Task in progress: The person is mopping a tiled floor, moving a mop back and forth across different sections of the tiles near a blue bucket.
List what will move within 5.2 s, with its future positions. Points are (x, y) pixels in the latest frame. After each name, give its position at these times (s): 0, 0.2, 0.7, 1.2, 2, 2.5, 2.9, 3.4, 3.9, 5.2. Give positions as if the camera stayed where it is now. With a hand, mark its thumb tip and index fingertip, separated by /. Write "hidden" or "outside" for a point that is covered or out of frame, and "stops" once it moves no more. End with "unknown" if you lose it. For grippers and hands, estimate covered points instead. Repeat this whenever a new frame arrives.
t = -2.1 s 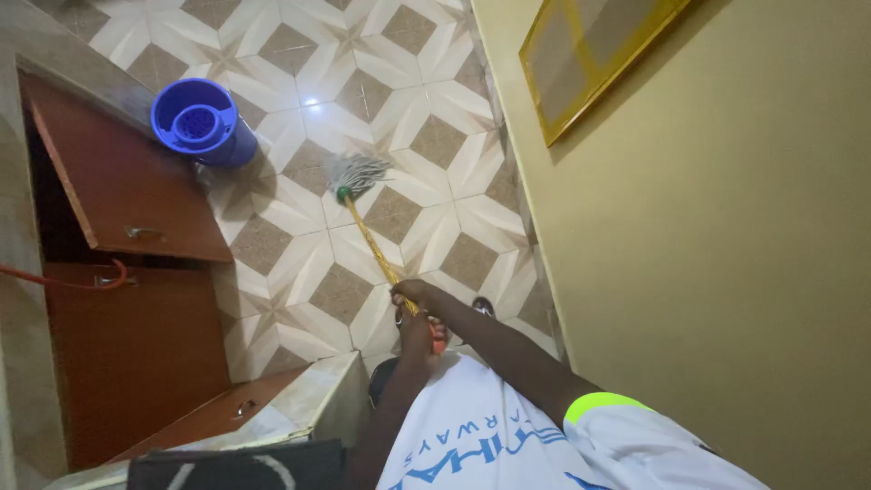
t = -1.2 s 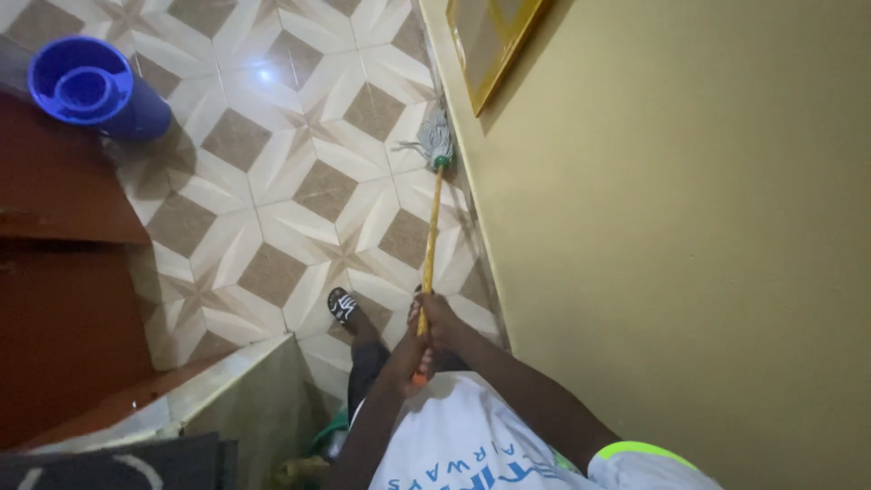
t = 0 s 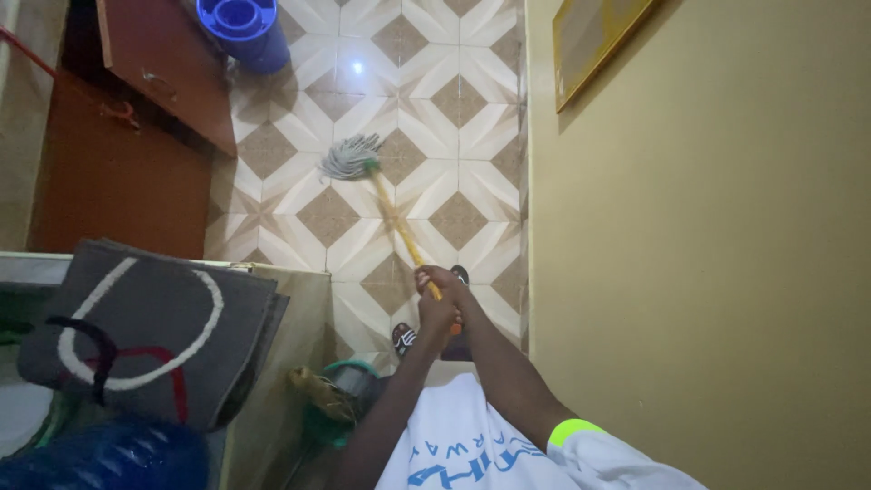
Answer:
string mop with yellow handle: (392, 215) (439, 200) (475, 185) (480, 149) (416, 126) (442, 117) (485, 142) (436, 198) (364, 214) (397, 247)
left hand: (451, 288)/(438, 280) (465, 280)/(461, 274) (454, 241)/(451, 237) (464, 197)/(467, 193) (459, 206)/(446, 198) (479, 176)/(470, 173) (466, 219)/(467, 207) (437, 281)/(440, 281) (448, 284)/(429, 275) (410, 336)/(407, 328)
right hand: (411, 267)/(415, 267) (437, 248)/(439, 251) (446, 229)/(450, 232) (457, 191)/(459, 195) (426, 196)/(426, 201) (454, 165)/(462, 159) (448, 202)/(458, 190) (419, 267)/(428, 243) (406, 275)/(410, 247) (386, 319)/(390, 326)

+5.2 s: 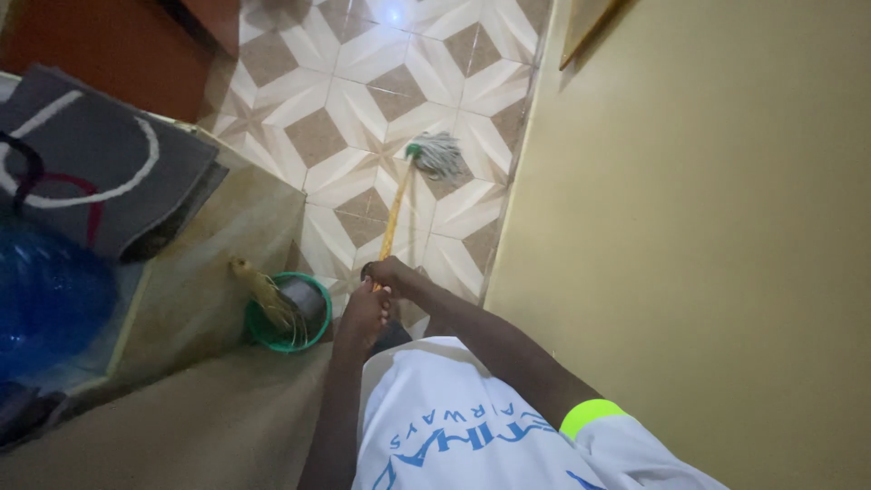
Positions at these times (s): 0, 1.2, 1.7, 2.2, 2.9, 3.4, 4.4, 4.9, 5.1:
string mop with yellow handle: (399, 203) (452, 165) (484, 139) (496, 124) (440, 105) (458, 106) (403, 155) (417, 141) (449, 149)
left hand: (387, 290)/(386, 282) (434, 240)/(435, 235) (455, 197)/(454, 198) (476, 186)/(483, 181) (479, 176)/(465, 169) (485, 175)/(466, 165) (421, 232)/(418, 230) (460, 217)/(456, 213) (461, 221)/(451, 211)
right hand: (367, 274)/(370, 282) (424, 208)/(419, 216) (452, 187)/(464, 176) (469, 169)/(477, 163) (448, 153)/(441, 167) (457, 156)/(463, 159) (400, 217)/(410, 203) (428, 207)/(438, 191) (438, 207)/(446, 193)

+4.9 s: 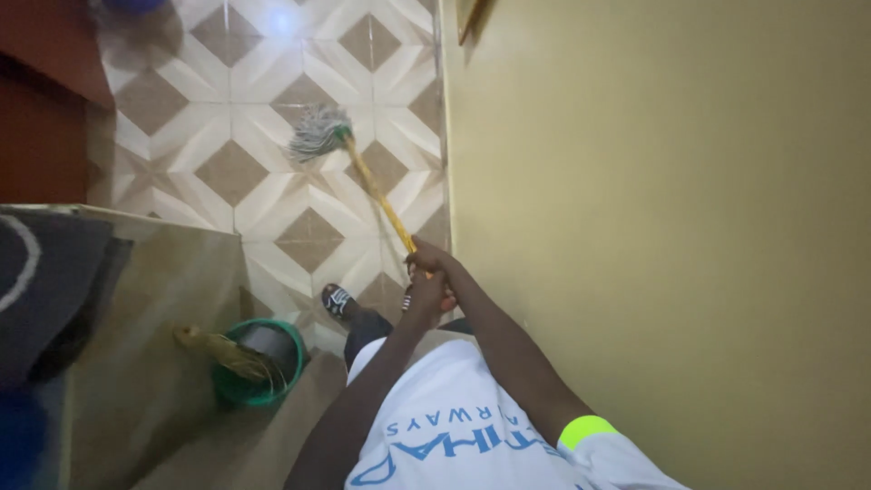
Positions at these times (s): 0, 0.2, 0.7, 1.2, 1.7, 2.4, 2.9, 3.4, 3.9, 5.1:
string mop with yellow handle: (374, 189) (413, 192) (406, 233) (320, 255) (389, 223) (399, 175) (358, 127) (436, 66) outside outside
left hand: (444, 272)/(437, 264) (448, 279)/(432, 264) (386, 317)/(379, 313) (390, 332)/(386, 330) (427, 303)/(421, 292) (387, 242)/(380, 248) (403, 196)/(411, 201) (432, 144)/(433, 148) (376, 44)/(374, 53) outside
right hand: (404, 259)/(410, 233) (415, 258)/(419, 235) (377, 288)/(382, 279) (343, 317)/(346, 295) (386, 275)/(389, 270) (369, 225)/(372, 224) (378, 177)/(383, 179) (424, 110)/(421, 111) (377, 41)/(374, 42) outside

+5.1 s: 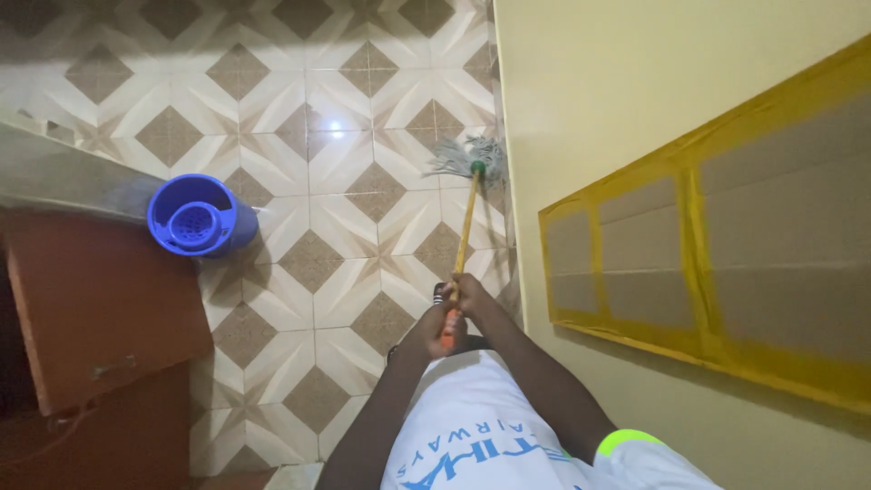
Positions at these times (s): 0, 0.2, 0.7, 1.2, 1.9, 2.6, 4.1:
string mop with yellow handle: (468, 222) (471, 228) (439, 173) (329, 207) (438, 197) (384, 260) (465, 243)
left hand: (458, 302)/(456, 310) (441, 296)/(441, 300) (405, 240)/(410, 243) (384, 274)/(397, 280) (452, 283)/(450, 286) (383, 343)/(389, 356) (442, 316)/(442, 319)
right hand: (452, 273)/(446, 279) (440, 279)/(442, 284) (407, 225)/(403, 231) (359, 264)/(363, 265) (437, 253)/(440, 259) (372, 320)/(372, 325) (426, 288)/(427, 294)

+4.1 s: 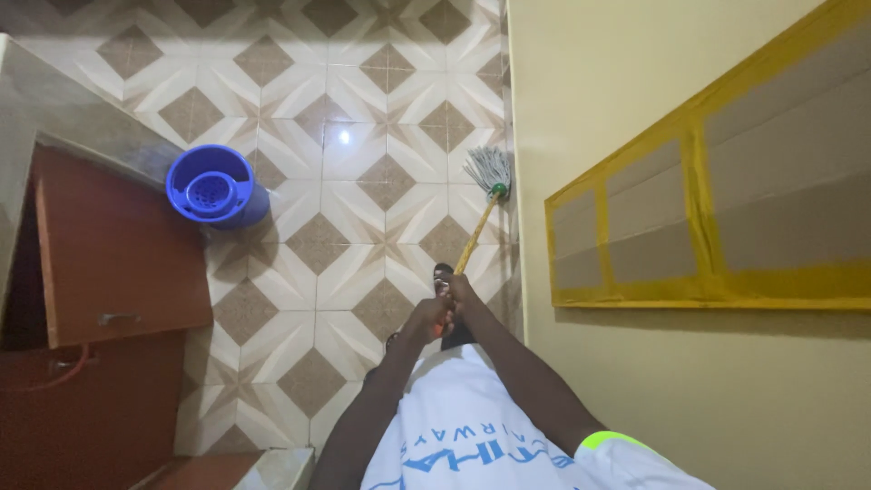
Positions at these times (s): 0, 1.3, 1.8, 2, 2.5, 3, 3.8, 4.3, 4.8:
string mop with yellow handle: (479, 231) (394, 132) (347, 116) (373, 83) (473, 51) (436, 96) (407, 127) (481, 175) (475, 236)
left hand: (452, 302)/(451, 306) (436, 204)/(449, 208) (401, 165)/(419, 172) (410, 142)/(418, 150) (465, 117)/(463, 120) (431, 169)/(436, 178) (457, 187)/(467, 191) (471, 258)/(471, 268) (447, 316)/(450, 324)
right hand: (437, 273)/(438, 279) (423, 202)/(426, 176) (383, 166)/(389, 147) (390, 134)/(404, 128) (449, 101)/(465, 104) (422, 158)/(434, 142) (437, 170)/(427, 179) (462, 236)/(463, 238) (438, 298)/(443, 297)

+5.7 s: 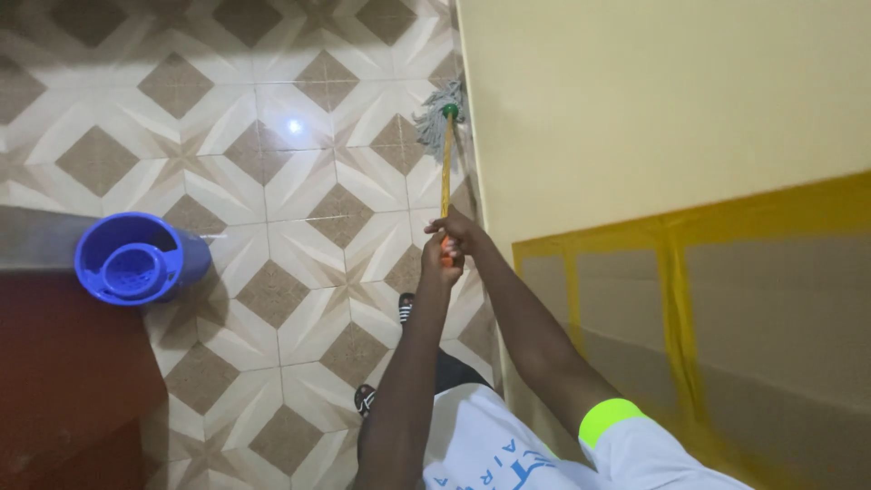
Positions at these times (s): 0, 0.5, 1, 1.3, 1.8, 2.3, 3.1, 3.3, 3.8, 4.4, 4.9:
string mop with yellow handle: (446, 166) (365, 223) (401, 248) (447, 289) (387, 355) (323, 422) (441, 333) (426, 323) (299, 321) (289, 352) (446, 338)
left hand: (442, 228)/(444, 229) (398, 331)/(418, 332) (433, 338)/(450, 345) (442, 377)/(455, 395) (374, 446)/(381, 462) (401, 473)/(421, 475) (429, 414)/(431, 429) (393, 410)/(391, 420) (310, 416)/(318, 423) (380, 416)/(397, 416) (481, 439)/(485, 438)
right hand: (425, 227)/(435, 208) (390, 311)/(394, 288) (427, 324)/(426, 330) (433, 354)/(431, 359) (372, 418)/(373, 424) (384, 485)/(375, 473) (415, 381)/(414, 399) (386, 371)/(382, 381) (294, 387)/(295, 391) (346, 407)/(353, 413) (445, 401)/(445, 404)

